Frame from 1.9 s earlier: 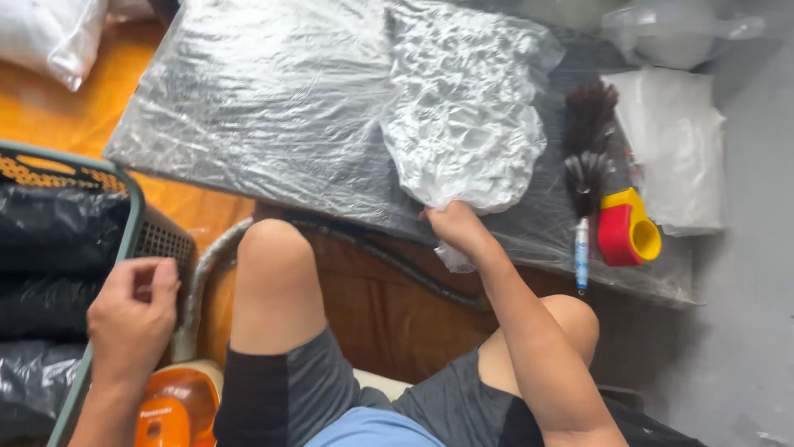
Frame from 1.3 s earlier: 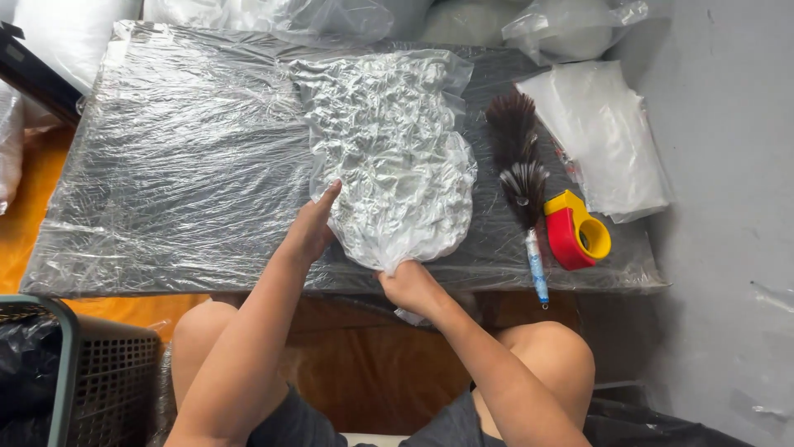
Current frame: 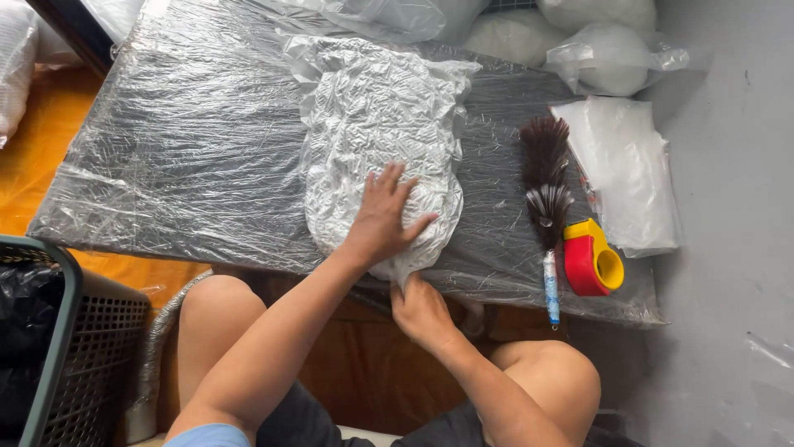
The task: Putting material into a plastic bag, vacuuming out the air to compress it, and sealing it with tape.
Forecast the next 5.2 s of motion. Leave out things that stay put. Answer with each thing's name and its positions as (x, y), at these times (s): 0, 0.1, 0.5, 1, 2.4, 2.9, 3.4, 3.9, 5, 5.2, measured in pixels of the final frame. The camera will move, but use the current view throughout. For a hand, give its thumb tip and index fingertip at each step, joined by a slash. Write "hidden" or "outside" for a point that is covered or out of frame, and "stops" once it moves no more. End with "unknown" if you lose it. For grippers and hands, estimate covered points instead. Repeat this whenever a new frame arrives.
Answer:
white pillow in clear plastic bag: (382, 151) (385, 155) (382, 151) (378, 148) (427, 160) (441, 162) (453, 173) (447, 167) stops
left hand: (431, 220)/(412, 180) (392, 197)/(358, 170) (342, 184)/(316, 199) (346, 178)/(332, 181) (378, 217)/(361, 219) (388, 276)/(396, 282) (412, 307)/(401, 289) (398, 289)/(402, 283) (413, 300)/(397, 283) (412, 293)/(396, 281)
right hand: (397, 283)/(406, 295) (398, 282)/(408, 294) (408, 278)/(418, 288) (412, 279)/(422, 286) (386, 273)/(396, 304) (385, 279)/(388, 298) (406, 253)/(400, 269) (398, 277)/(395, 275) (396, 282)/(392, 297) (402, 289)/(392, 295)

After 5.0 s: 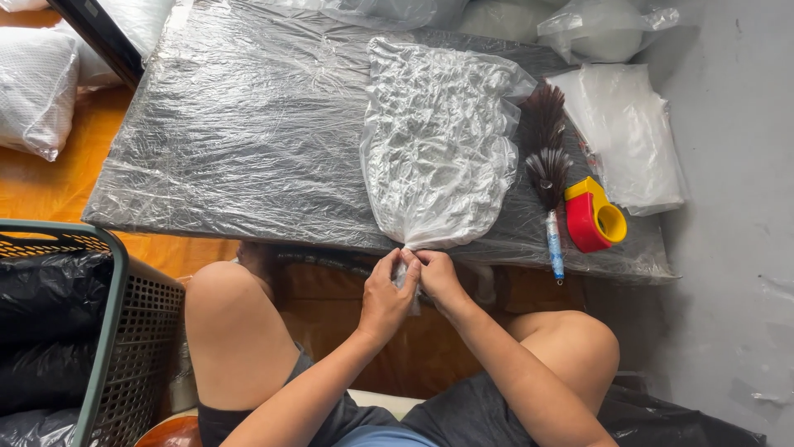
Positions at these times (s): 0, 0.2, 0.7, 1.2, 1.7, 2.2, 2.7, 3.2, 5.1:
white pillow in clear plastic bag: (440, 143) (440, 142) (438, 142) (436, 148) (452, 156) (446, 159) (436, 169) (434, 171) (438, 146)
left hand: (416, 264)/(401, 253) (415, 260)/(400, 253) (403, 255)/(401, 255) (395, 259)/(396, 263) (390, 256)/(397, 260) (394, 256)/(398, 262) (379, 254)/(387, 261) (372, 248)/(381, 259) (418, 260)/(427, 268)
right hand: (400, 254)/(397, 268) (406, 260)/(397, 266) (404, 267)/(405, 257) (407, 271)/(408, 270) (402, 248)/(398, 260) (488, 246)/(484, 248) (630, 348)/(619, 343) outside unknown

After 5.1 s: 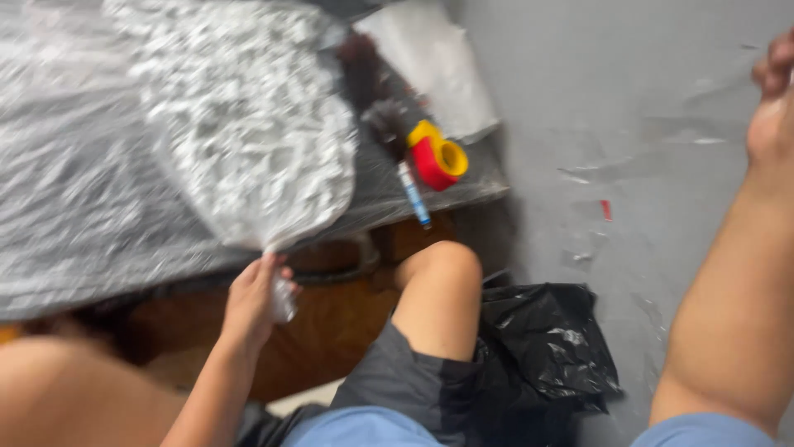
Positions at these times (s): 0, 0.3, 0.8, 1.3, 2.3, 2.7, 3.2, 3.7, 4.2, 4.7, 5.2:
white pillow in clear plastic bag: (248, 118) (268, 133) (271, 138) (276, 137) (261, 144) (263, 144) (269, 145) (260, 147) (269, 149) (269, 151) (277, 143)
strip of clear tape: hidden (354, 232) (312, 256) (317, 253) (256, 272) (238, 275) (229, 283) (279, 247) (357, 249) (257, 269) (269, 259)
left hand: (267, 255)/(282, 259) (274, 243)/(295, 252) (262, 240)/(297, 266) (281, 244)/(303, 267) (273, 252)/(305, 269) (279, 255)/(309, 275) (288, 253)/(314, 272) (292, 256)/(314, 263) (298, 258)/(320, 267) (293, 259)/(311, 258) (305, 265)/(317, 268)

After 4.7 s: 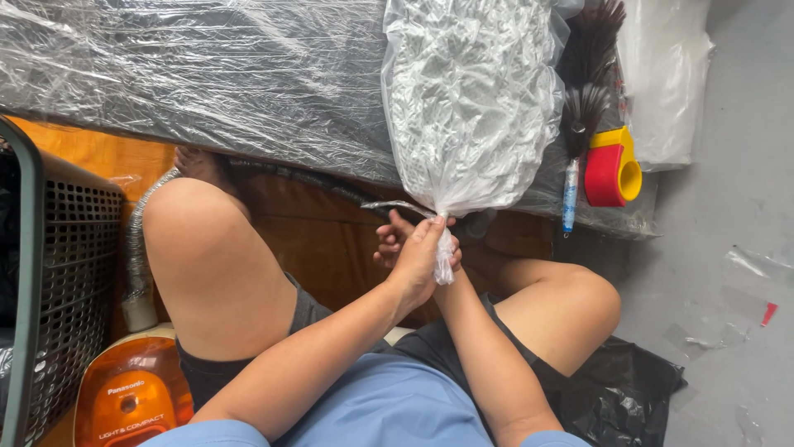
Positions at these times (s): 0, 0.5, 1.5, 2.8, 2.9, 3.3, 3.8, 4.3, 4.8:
white pillow in clear plastic bag: (471, 97) (476, 89) (473, 102) (477, 88) (483, 88) (514, 87) (537, 87) (523, 71) (533, 96)
strip of clear tape: (399, 206) (407, 198) (432, 213) (442, 214) (453, 214) hidden hidden hidden hidden
left hand: (438, 214)/(451, 220) (439, 222)/(444, 228) (440, 220)/(442, 231) (439, 223)/(440, 219) (444, 220)/(440, 214) (468, 198)/(467, 176) (494, 194)/(509, 168) (458, 182)/(489, 150) (458, 187)/(496, 155)
right hand: (454, 220)/(445, 227) (426, 217)/(445, 197) (461, 220)/(454, 221) (447, 220)/(448, 217) (463, 219)/(464, 218) (483, 207)/(482, 208) (500, 194)/(495, 198) (511, 195)/(506, 199) (475, 240)/(501, 215)

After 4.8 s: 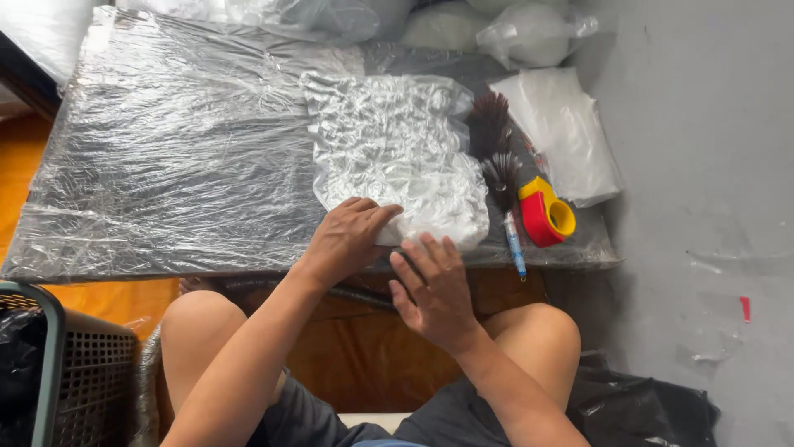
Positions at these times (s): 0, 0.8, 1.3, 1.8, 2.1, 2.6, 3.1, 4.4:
white pillow in clear plastic bag: (397, 159) (377, 169) (380, 161) (383, 161) (376, 157) (372, 150) (372, 145) (379, 165)
left hand: (379, 242)/(395, 208) (376, 241)/(357, 222) (390, 279)/(383, 204) (386, 250)/(371, 211) (383, 255)/(369, 216) (386, 245)/(364, 206) (385, 246)/(393, 176) (386, 229)/(382, 183)
right hand: (394, 277)/(396, 247) (379, 271)/(369, 219) (389, 250)/(379, 212) (385, 246)/(380, 198) (383, 259)/(380, 199) (392, 248)/(399, 190) (392, 235)/(397, 191) (383, 231)/(399, 171)

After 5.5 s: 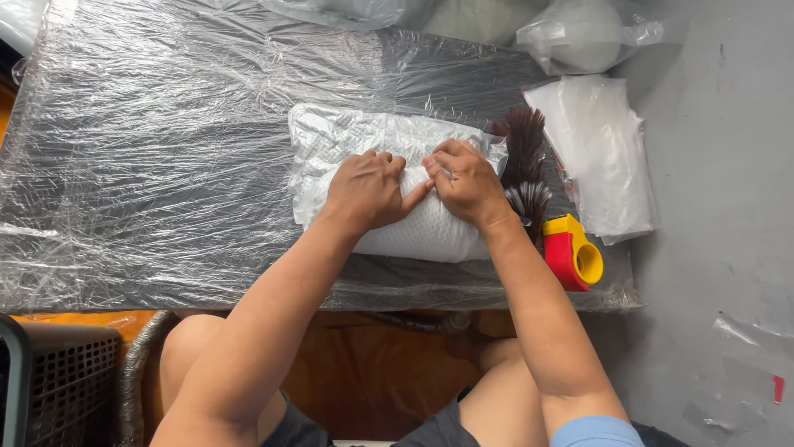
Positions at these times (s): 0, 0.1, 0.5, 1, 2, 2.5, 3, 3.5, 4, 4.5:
white pillow in clear plastic bag: (399, 186) (400, 185) (396, 177) (396, 172) (401, 170) (399, 172) (397, 170) (409, 173) (413, 189) (411, 203)
left hand: (429, 184)/(390, 179) (429, 183)/(391, 176) (423, 155)/(386, 159) (424, 140)/(387, 149) (427, 146)/(389, 151) (419, 137)/(384, 149) (418, 141)/(387, 148) (419, 165)/(395, 157) (427, 209)/(395, 175) (394, 196)/(401, 126)
right hand: (425, 161)/(429, 172) (425, 160)/(428, 178) (428, 146)/(421, 162) (418, 117)/(434, 144) (423, 130)/(427, 129) (406, 119)/(418, 102) (404, 129)/(414, 116) (411, 164)/(426, 133) (411, 247)/(426, 155) (403, 275)/(416, 185)

